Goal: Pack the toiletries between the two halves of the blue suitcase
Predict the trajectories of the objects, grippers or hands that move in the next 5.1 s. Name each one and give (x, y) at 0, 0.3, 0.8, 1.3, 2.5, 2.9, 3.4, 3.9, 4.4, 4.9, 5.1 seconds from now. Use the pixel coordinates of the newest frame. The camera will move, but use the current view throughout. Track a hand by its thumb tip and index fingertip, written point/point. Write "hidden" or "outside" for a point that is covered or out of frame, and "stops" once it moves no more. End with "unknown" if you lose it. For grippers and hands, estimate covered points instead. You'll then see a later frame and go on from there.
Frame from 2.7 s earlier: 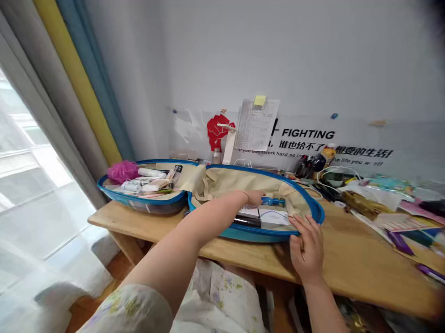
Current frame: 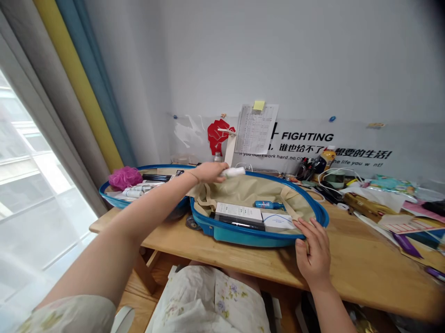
long white tube: (233, 172) (239, 196) (233, 201) stops
small printed tube: hidden hidden hidden hidden (152, 168) (237, 186) (235, 193) (232, 193) (228, 193) stops
pack of cotton swabs: (158, 190) (158, 190) (158, 190) (158, 190) (158, 190) (158, 190) (158, 190) (158, 190) (162, 188) (165, 185) (215, 174)
left hand: (223, 178)/(226, 169) (231, 200)/(234, 194) (227, 203)/(231, 200) (196, 165)/(199, 165) (152, 172)/(153, 165) (229, 187)/(237, 181) (233, 198)/(234, 192) unknown

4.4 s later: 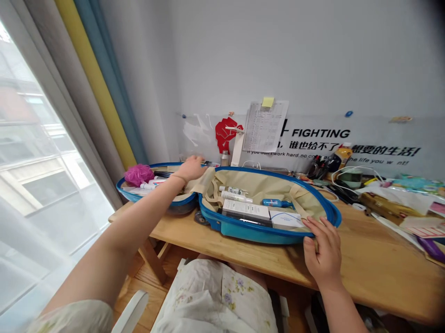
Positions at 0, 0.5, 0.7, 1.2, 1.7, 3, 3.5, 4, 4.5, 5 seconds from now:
pack of cotton swabs: (172, 184) (175, 182) (222, 172) (291, 219) (288, 220) stops
red, white and blue toothpaste tube: hidden hidden (163, 182) (163, 182) (163, 182) (166, 181) (191, 153) (273, 188) (280, 195) (274, 195)
left hand: (207, 166)/(204, 160) (190, 182)/(185, 172) (222, 185)/(222, 164) (282, 230)/(293, 208) (294, 211)/(295, 203) (164, 184)/(163, 179) (185, 159)/(187, 153) (261, 190)/(263, 184) (274, 200)/(274, 193) (227, 162)/(225, 159)

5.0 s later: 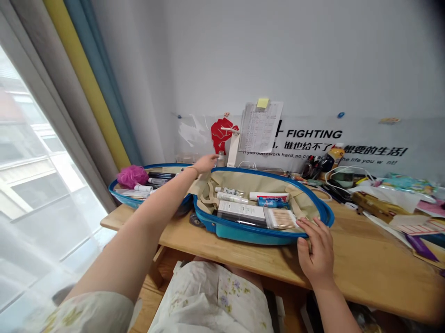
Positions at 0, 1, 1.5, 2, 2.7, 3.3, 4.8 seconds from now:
slim white tube: hidden hidden hidden (176, 178) (223, 168) (232, 184) (232, 186)
left hand: (223, 163)/(221, 160) (275, 203)/(275, 199) (208, 162)/(207, 159) (179, 182)/(175, 181) (219, 172)/(217, 167) (230, 187)/(230, 182) (169, 193)/(170, 190)

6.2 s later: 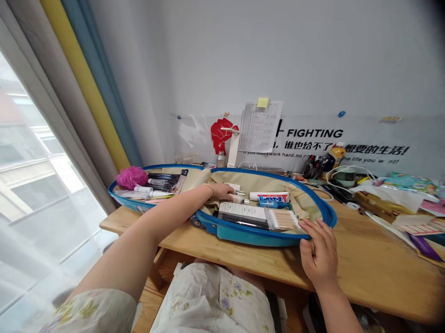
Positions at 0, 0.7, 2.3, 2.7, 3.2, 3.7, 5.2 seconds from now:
small white tube: (143, 190) hidden (234, 193) stops
small white bottle: hidden hidden (142, 189) (142, 189) (156, 177) (169, 165) (221, 189)
left hand: (233, 200)/(233, 197) (163, 190)/(167, 189) (229, 193)/(230, 188) (198, 163)/(203, 161) unknown

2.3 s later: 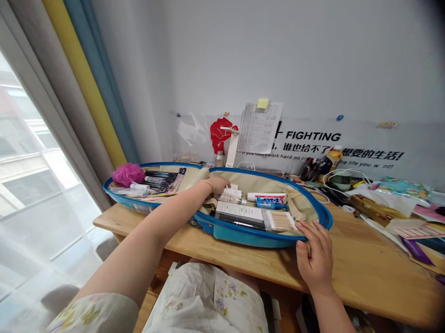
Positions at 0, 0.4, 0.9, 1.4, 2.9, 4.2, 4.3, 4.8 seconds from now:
small white bottle: (139, 187) (139, 187) (153, 175) (167, 163) (218, 189) stops
small white capped tube: (136, 192) (136, 192) hidden hidden hidden (239, 180) (238, 185) (229, 184)
left hand: (227, 193)/(228, 188) (197, 162)/(201, 160) unknown

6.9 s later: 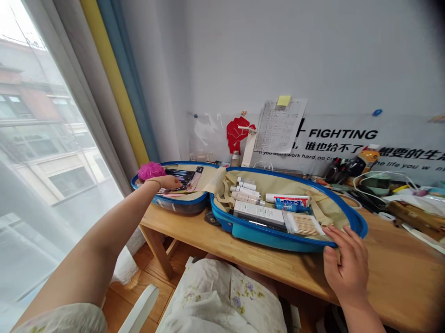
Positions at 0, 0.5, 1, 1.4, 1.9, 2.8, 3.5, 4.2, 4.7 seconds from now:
tiny toiletry item: hidden hidden hidden (258, 196) (271, 201) stops
left hand: (184, 187)/(177, 190) (191, 190)/(188, 187) unknown

